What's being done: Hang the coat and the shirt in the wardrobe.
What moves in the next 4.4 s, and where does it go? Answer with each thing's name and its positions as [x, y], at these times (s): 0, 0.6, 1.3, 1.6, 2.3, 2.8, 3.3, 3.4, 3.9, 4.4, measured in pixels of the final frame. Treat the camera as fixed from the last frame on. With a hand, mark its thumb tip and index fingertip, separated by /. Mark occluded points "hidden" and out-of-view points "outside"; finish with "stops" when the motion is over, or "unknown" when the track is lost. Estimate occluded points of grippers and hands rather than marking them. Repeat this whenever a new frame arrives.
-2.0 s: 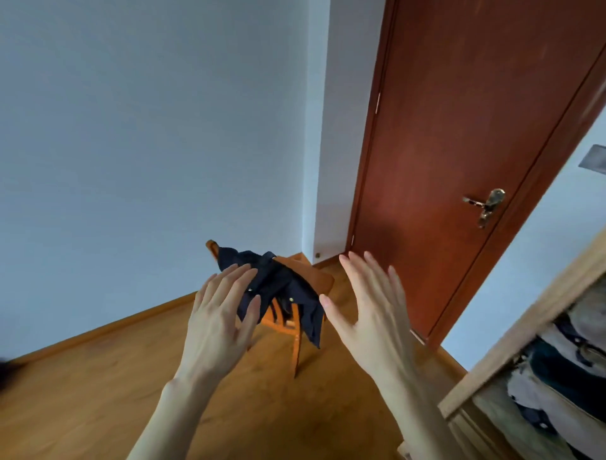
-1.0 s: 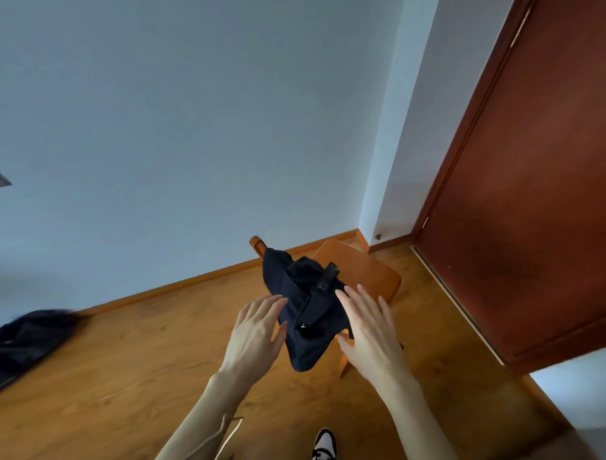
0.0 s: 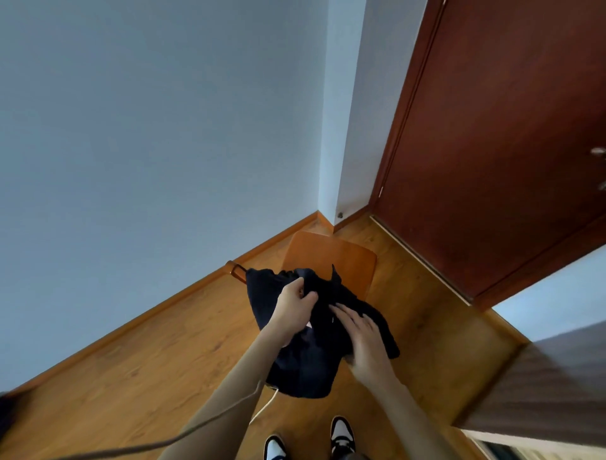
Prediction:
dark navy coat: [317, 332] [377, 289] [479, 382] [550, 431] outside outside outside outside outside hidden
left hand: [315, 294]/[309, 299] [350, 301]/[360, 281] [542, 259]/[522, 279] outside outside unknown
right hand: [337, 347]/[331, 303] [414, 274]/[400, 259] [557, 342]/[569, 313] outside outside unknown

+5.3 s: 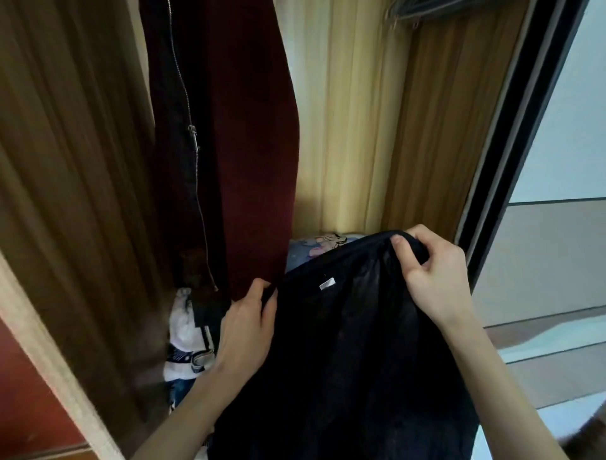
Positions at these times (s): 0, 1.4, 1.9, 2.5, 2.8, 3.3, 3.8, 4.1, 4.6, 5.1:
dark navy coat: [346, 370] [347, 177] [291, 135] [249, 120] [245, 125] [247, 201] [245, 253] [250, 284] [271, 316] [273, 326]
blue wire hanger: hidden outside outside outside outside [371, 87] [398, 161] [347, 197] [362, 236] [371, 211]
left hand: [274, 292]/[274, 296] [294, 61]/[272, 86] outside outside/[228, 19] [256, 2]/[221, 24] [262, 45]/[227, 58] [238, 77]/[207, 85] [281, 84]/[246, 84] [317, 130]/[297, 146] [307, 128]/[270, 158]
right hand: [396, 238]/[399, 254] [415, 115]/[423, 129] outside outside outside [367, 16]/[353, 35] [379, 110]/[370, 140] [317, 133]/[308, 162] [341, 141]/[321, 172] [377, 164]/[332, 221]

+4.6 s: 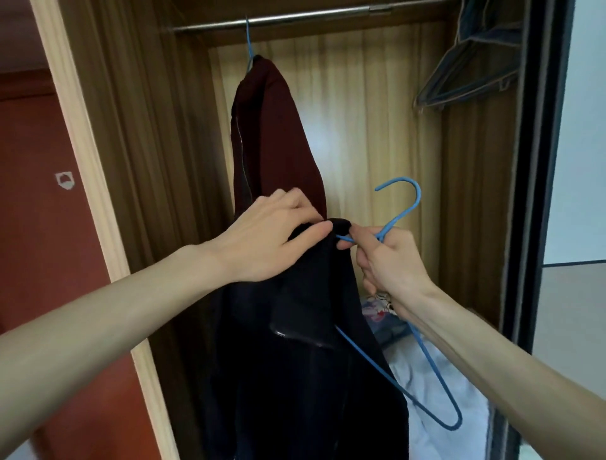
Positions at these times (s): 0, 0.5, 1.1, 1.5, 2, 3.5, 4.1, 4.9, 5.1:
dark navy coat: [303, 360] [304, 368] [308, 389] [325, 407] [333, 396] [328, 377] [352, 386] [397, 384] [409, 385]
blue wire hanger: [374, 299] [374, 280] [361, 277] [322, 300] [316, 291] [318, 261] [329, 281] [384, 266] [392, 260]
left hand: [329, 227]/[323, 232] [325, 224]/[303, 243] [307, 218]/[317, 243] [280, 265]/[285, 253] [276, 268]/[266, 245] [309, 241]/[301, 235] [328, 251]/[316, 267] [352, 237]/[323, 253] [348, 258]/[332, 246]
right hand: [355, 226]/[342, 249] [382, 243]/[351, 286] [354, 334]/[360, 316] [399, 323]/[404, 322] [432, 283]/[426, 282] [376, 259]/[382, 235] [381, 289]/[379, 259] [422, 253]/[416, 250] [436, 244]/[431, 240]

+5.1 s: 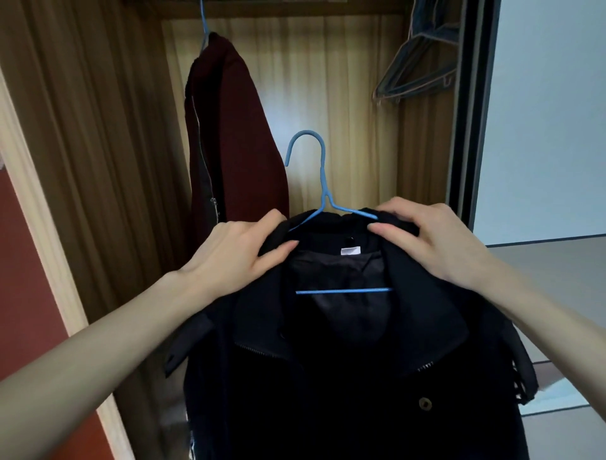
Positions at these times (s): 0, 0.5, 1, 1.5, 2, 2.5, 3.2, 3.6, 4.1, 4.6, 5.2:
dark navy coat: [346, 356] [416, 315] [419, 274] [377, 184] [349, 127] [326, 120] [323, 137] [320, 144] [319, 172] stops
blue wire hanger: [333, 242] [398, 195] [386, 170] [347, 87] [320, 11] [305, 28] [300, 35] [292, 42] [293, 46] [293, 46] hidden
left hand: [293, 241]/[281, 230] [353, 202]/[342, 208] [361, 172]/[354, 144] [332, 91]/[329, 74] [311, 48]/[304, 39] [294, 34]/[288, 27] [302, 50]/[298, 40] [288, 57]/[284, 45] [282, 93]/[282, 79] [293, 183]/[290, 159] [310, 345]/[306, 314]
right hand: [373, 226]/[371, 223] [442, 167]/[443, 168] [417, 152]/[428, 145] [370, 67]/[387, 52] outside [327, 19]/[331, 9] [318, 41]/[325, 34] [305, 51]/[325, 28] [310, 98]/[324, 60] [322, 185]/[336, 154] [361, 341]/[380, 305]

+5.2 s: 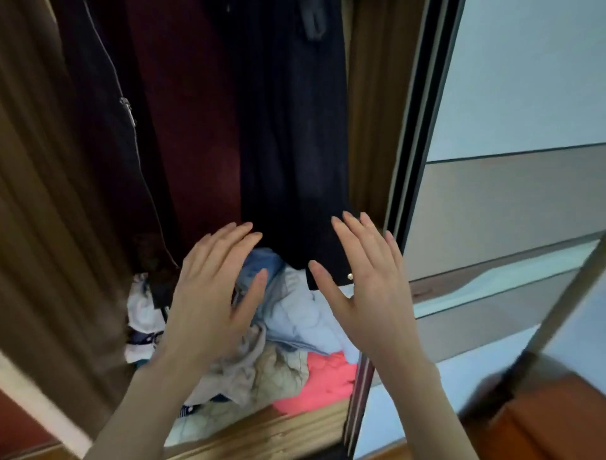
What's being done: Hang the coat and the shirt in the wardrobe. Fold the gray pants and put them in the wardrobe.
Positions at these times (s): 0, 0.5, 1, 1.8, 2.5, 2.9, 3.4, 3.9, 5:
left hand: [261, 270]/[255, 238] [341, 317]/[343, 282] outside unknown
right hand: [318, 260]/[338, 221] [401, 348]/[442, 309] outside unknown

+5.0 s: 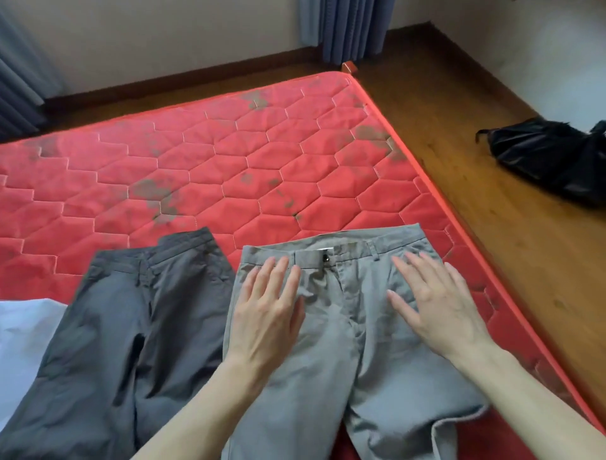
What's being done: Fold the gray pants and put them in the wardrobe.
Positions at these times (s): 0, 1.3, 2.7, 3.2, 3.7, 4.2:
light gray pants: [350, 351] outside hidden hidden hidden hidden
left hand: [297, 295]/[290, 268] outside unknown
right hand: [392, 291]/[398, 261] outside unknown

